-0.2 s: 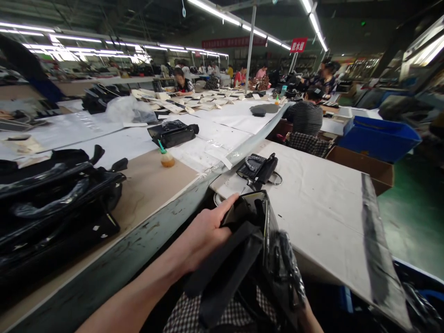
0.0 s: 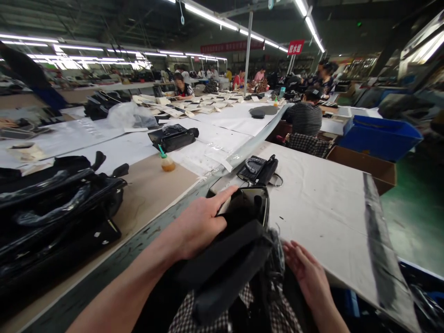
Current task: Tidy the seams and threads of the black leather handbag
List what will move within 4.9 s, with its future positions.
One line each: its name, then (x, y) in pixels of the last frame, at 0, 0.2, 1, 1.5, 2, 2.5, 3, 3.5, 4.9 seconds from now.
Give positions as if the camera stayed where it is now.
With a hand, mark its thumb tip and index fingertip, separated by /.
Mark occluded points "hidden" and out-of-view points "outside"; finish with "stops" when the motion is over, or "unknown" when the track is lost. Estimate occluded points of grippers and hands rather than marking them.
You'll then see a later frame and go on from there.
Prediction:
black leather handbag: (239, 259) (259, 273) (237, 270) (231, 266) (227, 265) (221, 273) (219, 274) (217, 282) (220, 275)
left hand: (223, 216)/(238, 188) (233, 238)/(250, 208) (228, 233)/(252, 216) (222, 252)/(239, 222) (221, 271)/(220, 249) (215, 275)/(217, 251) (213, 271)/(216, 251) (204, 286)/(205, 267) (211, 250)/(201, 263)
right hand: (297, 244)/(291, 244) (306, 236)/(301, 229) (253, 250)/(252, 251) (247, 233)/(245, 236) (242, 229)/(244, 234) (233, 241)/(227, 232) (227, 242)/(228, 241) (231, 235)/(230, 241) (227, 227)/(227, 232)

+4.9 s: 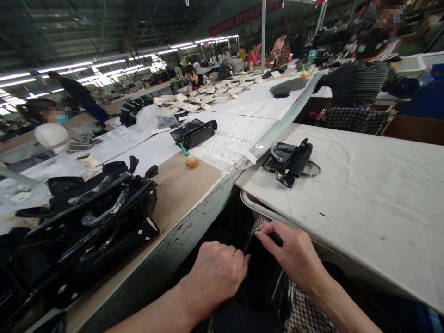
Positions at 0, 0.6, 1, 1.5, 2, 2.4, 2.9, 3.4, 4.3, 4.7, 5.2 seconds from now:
black leather handbag: (258, 289) (257, 286) (263, 282) (267, 287) (266, 286) (266, 289) (271, 296) (289, 313) (295, 323) (304, 327) (304, 321)
left hand: (244, 257)/(236, 269) (254, 242)/(247, 248) (258, 248)/(256, 255) (261, 246)/(257, 256) (264, 248)/(258, 255) (266, 252)/(259, 259) (275, 242)/(275, 242) (269, 242)/(266, 254) (287, 270)/(288, 263) (295, 271)/(291, 281) (296, 264)/(290, 272)
right hand: (261, 233)/(261, 238) (263, 238)/(261, 241) (275, 252)/(272, 252) (286, 252)/(282, 255) (284, 245)/(280, 253) (283, 245)/(281, 254) (284, 235)/(300, 239) (363, 317)/(358, 299) (319, 318)/(303, 280) (322, 307)/(312, 279) (325, 301)/(321, 288)

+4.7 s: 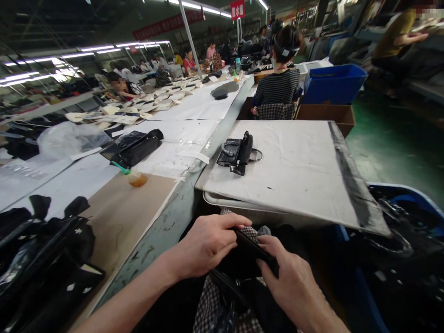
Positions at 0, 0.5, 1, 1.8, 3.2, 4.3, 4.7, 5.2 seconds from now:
black leather handbag: (251, 282) (249, 277) (247, 271) (245, 272) (241, 281) (236, 266) (235, 265) (236, 271)
left hand: (236, 242)/(236, 252) (236, 235)/(235, 245) (236, 234)/(232, 245) (236, 230)/(237, 239) (234, 240)/(234, 247) (227, 228)/(227, 236) (228, 227)/(224, 235) (220, 236)/(213, 229)
right hand: (266, 260)/(257, 243) (265, 253)/(260, 245) (258, 244)/(260, 246) (261, 242)/(262, 248) (242, 243)/(246, 252) (244, 236)/(229, 227) (244, 236)/(228, 225) (241, 245)/(224, 234)

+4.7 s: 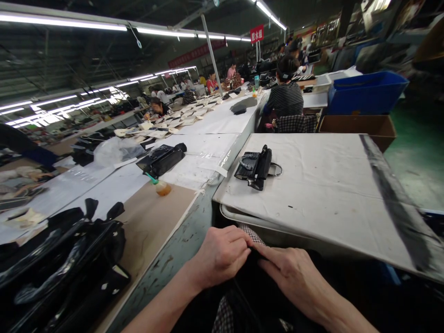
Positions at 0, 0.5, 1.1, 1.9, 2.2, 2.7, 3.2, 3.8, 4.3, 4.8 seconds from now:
black leather handbag: (257, 294) (258, 302) (250, 300) (249, 292) (249, 291) (250, 291) (254, 293) (256, 284) (248, 285) (248, 281)
left hand: (249, 249)/(245, 257) (241, 258)/(234, 251) (239, 266)/(230, 244) (223, 256)/(229, 264) (226, 254)/(234, 260) (226, 257)/(237, 257) (226, 247)/(218, 247) (237, 237)/(223, 224) (224, 247)/(223, 241) (224, 243)/(228, 242)
right hand: (266, 261)/(248, 246) (263, 271)/(245, 256) (245, 257)/(236, 239) (241, 252)/(233, 247) (244, 251)/(234, 247) (245, 248)/(232, 252) (239, 242)/(230, 247) (239, 237)/(237, 245) (235, 237)/(230, 241) (234, 236)/(234, 242)

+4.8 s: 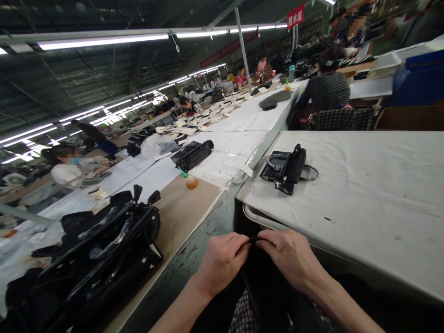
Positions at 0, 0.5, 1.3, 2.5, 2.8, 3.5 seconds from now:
black leather handbag: (274, 294) (278, 279) (279, 242) (275, 255) (274, 288) (286, 308)
left hand: (249, 246)/(253, 247) (258, 242)/(255, 246) (260, 217)/(263, 220) (252, 218)/(255, 225) (245, 236)/(252, 242) (249, 262)/(247, 231)
right hand: (260, 241)/(259, 248) (267, 238)/(264, 245) (270, 211)/(273, 223) (274, 220)/(270, 227) (273, 238)/(265, 232) unknown

